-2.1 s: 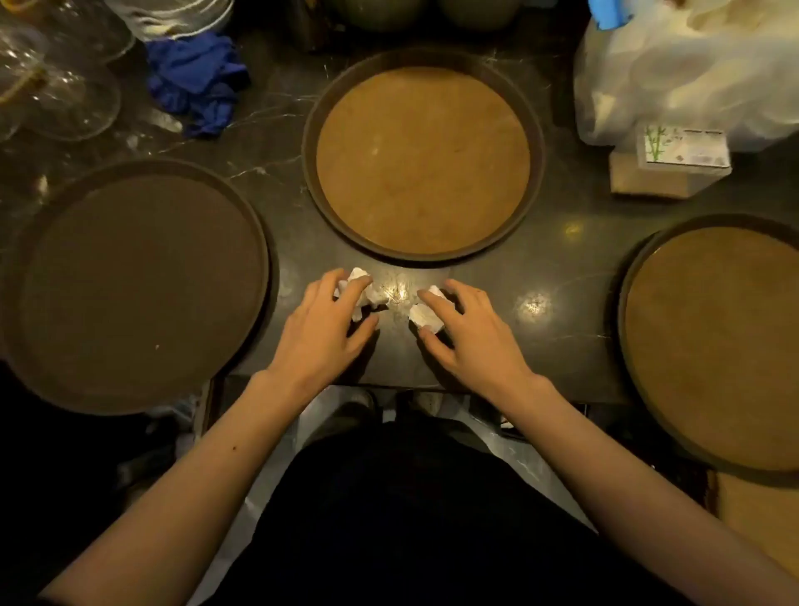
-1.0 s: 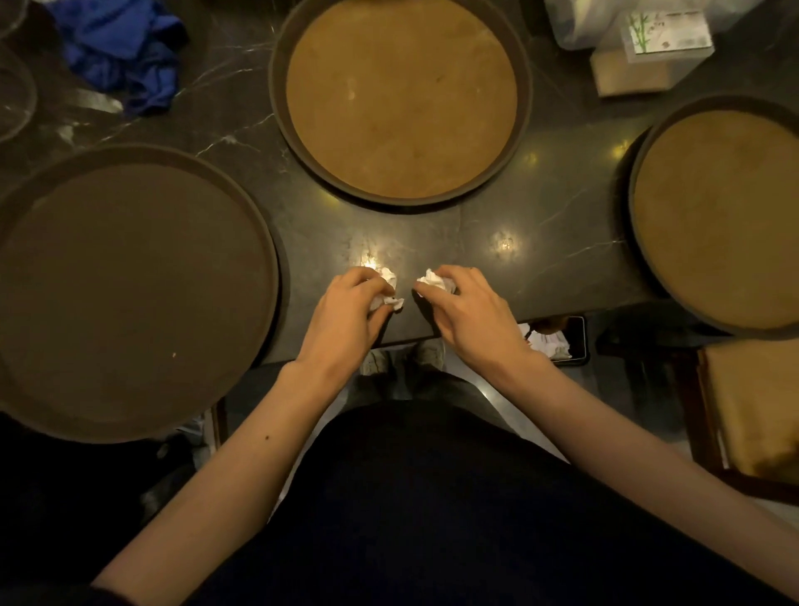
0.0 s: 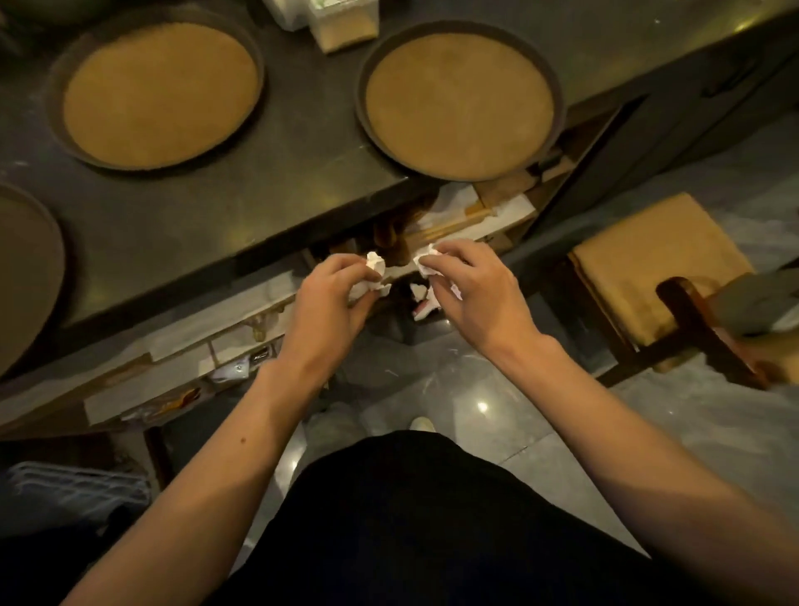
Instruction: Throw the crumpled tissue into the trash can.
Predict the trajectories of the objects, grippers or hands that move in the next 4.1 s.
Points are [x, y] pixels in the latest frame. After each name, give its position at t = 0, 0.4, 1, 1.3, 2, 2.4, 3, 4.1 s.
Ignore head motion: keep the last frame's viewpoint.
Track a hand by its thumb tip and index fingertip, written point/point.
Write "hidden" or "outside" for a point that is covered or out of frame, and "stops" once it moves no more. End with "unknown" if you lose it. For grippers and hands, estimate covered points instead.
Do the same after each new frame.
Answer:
crumpled white tissue: [372, 274] [442, 296] [426, 344] [485, 325] [506, 297] [454, 291] [437, 296] [435, 282]
crumpled white tissue: [429, 264] [508, 299] [490, 345] [533, 327] [537, 305] [493, 287] [471, 283] [465, 276]
left hand: [381, 297]/[385, 280] [441, 315]/[448, 297] [433, 362]/[437, 345] [489, 342]/[487, 329] [509, 309]/[507, 300] [456, 301]/[456, 293] [441, 297]/[433, 293] [439, 283]/[431, 279]
right hand: [441, 281]/[430, 262] [511, 321]/[502, 298] [496, 361]/[485, 341] [542, 343]/[531, 324] [544, 311]/[531, 300] [497, 290]/[491, 282] [469, 285]/[470, 279] [466, 276]/[467, 270]

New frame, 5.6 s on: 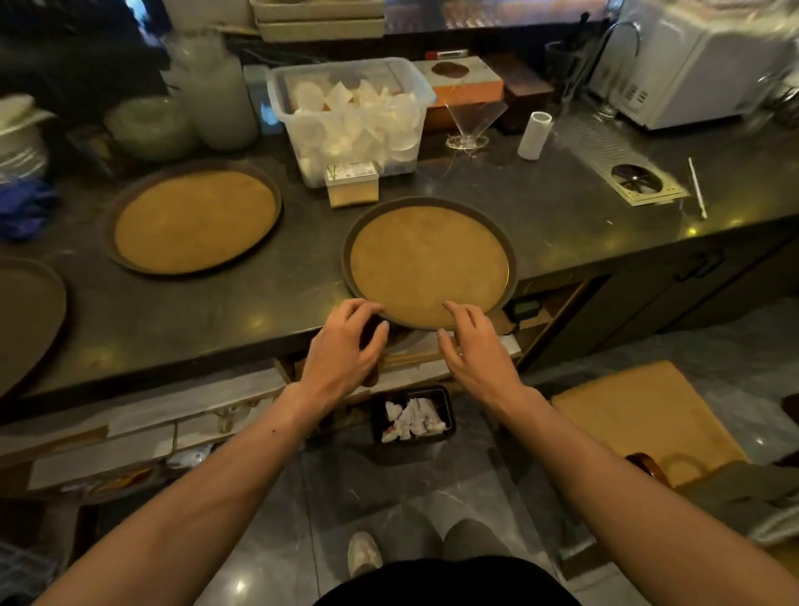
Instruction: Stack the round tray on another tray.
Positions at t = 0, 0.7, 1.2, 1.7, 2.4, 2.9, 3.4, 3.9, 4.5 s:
round tan tray with dark rim: [428, 262] [428, 262] [434, 263] [432, 271] [399, 276] [236, 338] [161, 335] [197, 252] [191, 225]
left hand: [386, 322]/[384, 305] [399, 260]/[377, 245] [388, 259]/[348, 245] [391, 256]/[340, 247] [346, 276]/[279, 269] [154, 356]/[60, 363] [67, 349]/outside [124, 254]/[51, 255] [129, 216]/[75, 211]
right hand: [441, 328]/[447, 299] [494, 255]/[508, 227] [488, 250]/[507, 226] [479, 247]/[507, 232] [446, 241]/[469, 216] [295, 285]/[329, 244] [221, 276]/[261, 236] [245, 213]/[282, 189] [238, 196]/[275, 179]

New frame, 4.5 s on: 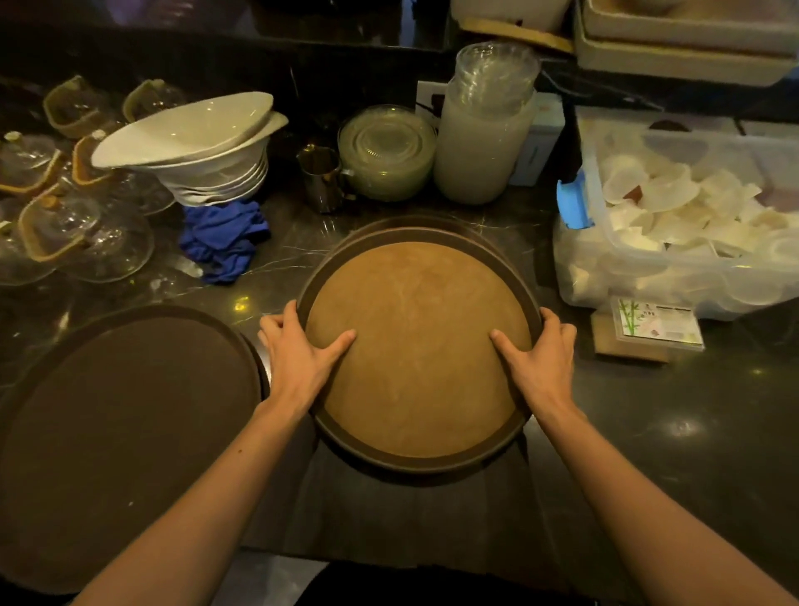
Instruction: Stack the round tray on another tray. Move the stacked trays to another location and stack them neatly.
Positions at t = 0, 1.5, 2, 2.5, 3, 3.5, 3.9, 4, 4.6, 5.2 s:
round tan tray with dark rim: [418, 349] [416, 316] stops
left hand: [356, 330]/[295, 296] [360, 301]/[311, 272] [358, 338]/[325, 304] [311, 419]/[274, 383] [67, 573]/[26, 517] outside [36, 511]/outside [43, 497]/[4, 457] [52, 461]/[0, 438] [48, 467]/outside
right hand: [493, 331]/[542, 306] [484, 306]/[532, 288] [486, 338]/[522, 307] [419, 394]/[433, 347] [202, 497]/[219, 430] [92, 545]/[106, 469] [163, 424]/[178, 361] [176, 411]/[193, 348] [195, 392]/[224, 328] [204, 393]/[235, 329]

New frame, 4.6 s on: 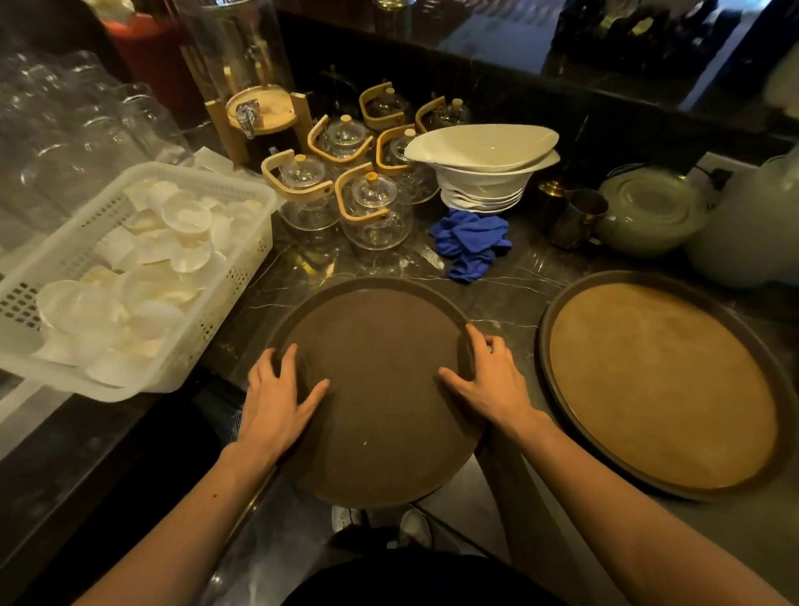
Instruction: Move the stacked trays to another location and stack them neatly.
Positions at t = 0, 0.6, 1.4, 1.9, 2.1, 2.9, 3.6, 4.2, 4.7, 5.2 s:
round dark brown tray: [378, 390] [376, 391] [435, 393] [583, 455] [656, 500] [647, 451] [658, 390] [650, 384] stops
left hand: [323, 381]/[288, 346] [313, 384]/[274, 342] [381, 363]/[344, 297] [520, 411]/[477, 317] [592, 453]/[542, 345] [602, 399]/[553, 310] [599, 323]/[571, 288] [590, 316]/[562, 281] [564, 317]/[558, 287] [559, 316]/[556, 288]
right hand: [440, 369]/[471, 323] [443, 373]/[479, 326] [527, 400]/[593, 379] [743, 506]/outside outside outside [798, 411]/outside [792, 404]/outside [792, 423]/outside [793, 421]/outside

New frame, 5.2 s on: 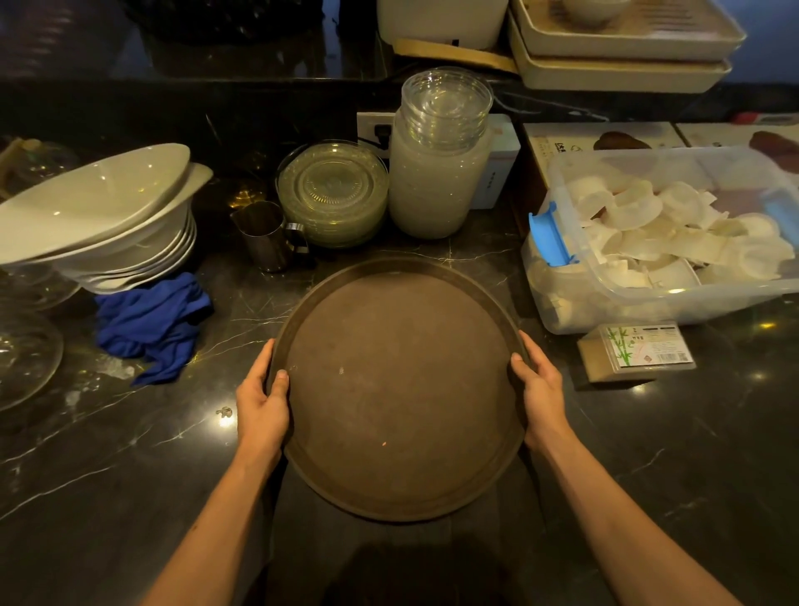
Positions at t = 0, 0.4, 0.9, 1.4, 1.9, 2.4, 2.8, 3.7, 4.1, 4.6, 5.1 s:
round dark brown tray: [398, 387] [397, 410] [377, 463] outside outside hidden hidden hidden hidden hidden hidden
left hand: [282, 371]/[268, 337] [258, 390]/[241, 350] [197, 434]/[182, 384] outside unknown
right hand: [513, 358]/[519, 331] [543, 374]/[544, 343] [563, 441]/[582, 376] [503, 471]/[497, 391] outside unknown

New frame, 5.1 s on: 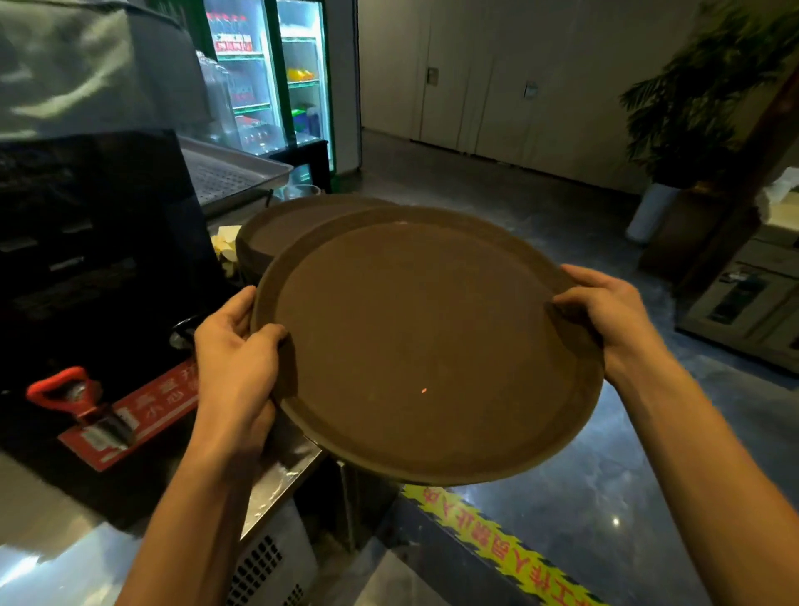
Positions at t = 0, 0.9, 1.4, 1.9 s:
round dark brown tray: [427, 344] [372, 237] [366, 242] [359, 244]
left hand: [280, 318]/[278, 273] [290, 247]/[270, 224] [279, 259]/[250, 237] [279, 258]/[273, 250]
right hand: [551, 295]/[549, 258] [438, 203]/[422, 185] [424, 203]/[404, 187] [411, 206]/[396, 191]

